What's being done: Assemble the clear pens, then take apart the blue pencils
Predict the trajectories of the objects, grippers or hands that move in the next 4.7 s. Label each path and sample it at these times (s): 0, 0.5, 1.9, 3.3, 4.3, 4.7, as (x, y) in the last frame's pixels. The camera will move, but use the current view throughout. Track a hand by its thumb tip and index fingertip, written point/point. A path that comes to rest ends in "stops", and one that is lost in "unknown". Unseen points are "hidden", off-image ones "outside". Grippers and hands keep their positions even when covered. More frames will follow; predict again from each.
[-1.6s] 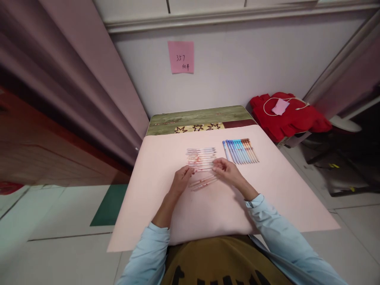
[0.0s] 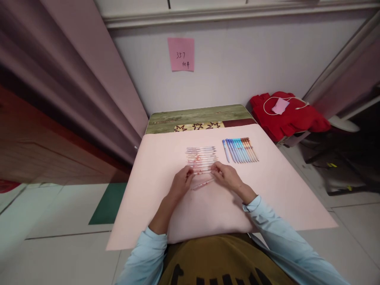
clear pen: (204, 184) (204, 184) (204, 184) (204, 184) (207, 175) (207, 174)
left hand: (193, 175)/(193, 175) (197, 173)/(199, 172) (197, 171)/(198, 176) (198, 175)/(197, 173) (198, 178)/(200, 176) (198, 176)/(198, 181)
right hand: (213, 172)/(212, 171) (212, 168)/(213, 179) (213, 167)/(213, 164) (218, 171)/(217, 168) (215, 169)/(220, 183) (212, 178)/(215, 171)

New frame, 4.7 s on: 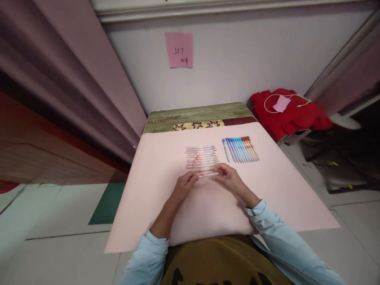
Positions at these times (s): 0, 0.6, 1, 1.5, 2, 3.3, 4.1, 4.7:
bunch of clear pens: (201, 157) (201, 157) (201, 157) (201, 157) (201, 157) (203, 161) (203, 167) (196, 162)
left hand: (197, 176)/(198, 181) (199, 176)/(200, 180) (200, 177)/(200, 180) (200, 178)/(200, 179) (196, 178)/(198, 176) (194, 179)/(198, 146) (197, 173)/(199, 168) (189, 166)/(190, 162)
right hand: (212, 178)/(214, 171) (216, 171)/(217, 179) (216, 172)/(219, 180) (216, 172)/(220, 181) (219, 174)/(219, 172) (210, 174)/(202, 147) (209, 174)/(206, 165) (205, 167)/(203, 160)

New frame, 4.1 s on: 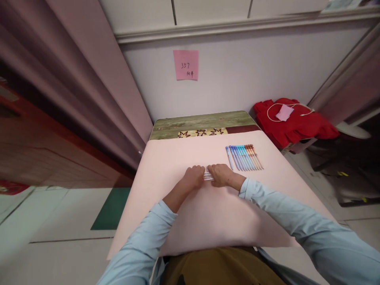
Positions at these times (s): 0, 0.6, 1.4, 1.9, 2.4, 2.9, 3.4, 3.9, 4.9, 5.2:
bunch of clear pens: (207, 174) (200, 170) (196, 163) (198, 161) (198, 162) (196, 165) (194, 162) (194, 165) (176, 166) (186, 171)
left hand: (201, 180)/(203, 175) (193, 172)/(194, 168) (179, 158)/(177, 155) (183, 164)/(176, 151) (158, 152)/(163, 149) (159, 154)/(164, 152) (178, 158)/(175, 155) (193, 154)/(194, 157) (178, 155)/(179, 159) (190, 164)/(190, 168)
right hand: (213, 181)/(210, 172) (209, 174)/(208, 167) (204, 168)/(202, 161) (199, 167)/(201, 160) (198, 169)/(200, 164) (197, 171)/(199, 169) (194, 169)/(191, 168) (196, 176)/(190, 169) (190, 154)/(189, 148) (188, 154)/(184, 148)

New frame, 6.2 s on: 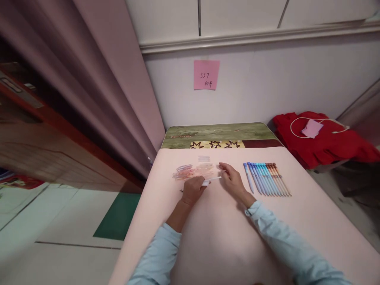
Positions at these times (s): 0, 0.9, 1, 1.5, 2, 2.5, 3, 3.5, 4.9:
bunch of blue and brown pencils: (267, 179) (267, 179) (267, 179) (267, 179) (267, 179) (265, 177) (259, 179) (252, 192) (234, 220)
left hand: (209, 182)/(203, 183) (193, 194)/(189, 184) (194, 191)/(190, 182) (193, 182)/(190, 180) (197, 185)/(193, 178) (252, 177)/(244, 175) (250, 179)/(249, 184) (248, 201)/(248, 207) (232, 236)/(236, 217)
right hand: (222, 171)/(219, 164) (208, 192)/(211, 178) (207, 190)/(208, 178) (204, 185)/(205, 180) (273, 173)/(281, 171) (273, 170)/(277, 170) (266, 172)/(264, 168) (257, 181)/(253, 175) (224, 194)/(229, 194)

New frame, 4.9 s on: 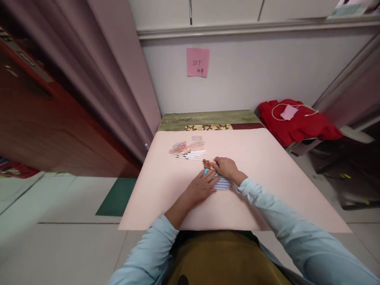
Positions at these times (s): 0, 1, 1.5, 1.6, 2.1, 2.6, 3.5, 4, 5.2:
bunch of blue and brown pencils: (217, 176) (204, 178) (206, 177) (206, 177) (205, 179) (205, 179) (202, 178) stops
left hand: (216, 191)/(220, 178) (204, 181)/(199, 165) (205, 179)/(201, 164) (203, 178)/(199, 165) (199, 176)/(196, 164) (196, 171)/(197, 169) (192, 168)/(192, 166) (189, 168)/(189, 166) (185, 167)/(186, 166)
right hand: (211, 162)/(216, 164) (207, 168)/(207, 163) (208, 170)/(208, 160) (208, 170)/(208, 160) (213, 173)/(211, 172) (217, 172)/(213, 170) (214, 173)/(212, 169) (209, 175)/(207, 166) (209, 176)/(211, 169)

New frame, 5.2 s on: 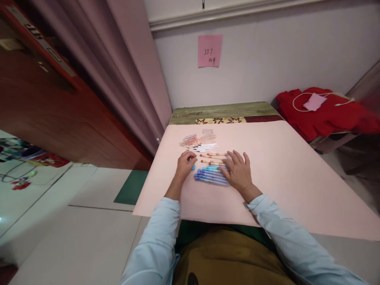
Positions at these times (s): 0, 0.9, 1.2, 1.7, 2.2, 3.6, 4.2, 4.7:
left hand: (195, 159)/(196, 158) (204, 172)/(207, 167) (203, 174)/(205, 169) (197, 171)/(199, 170) (197, 165)/(200, 157) (201, 156)/(202, 152) (205, 152)/(206, 147) (210, 151)/(210, 152)
right hand: (220, 168)/(222, 161) (215, 185)/(214, 174) (215, 184)/(214, 175) (217, 182)/(217, 175) (216, 182)/(216, 166) (229, 153)/(227, 151) (226, 151)/(224, 152) (224, 151)/(224, 158)

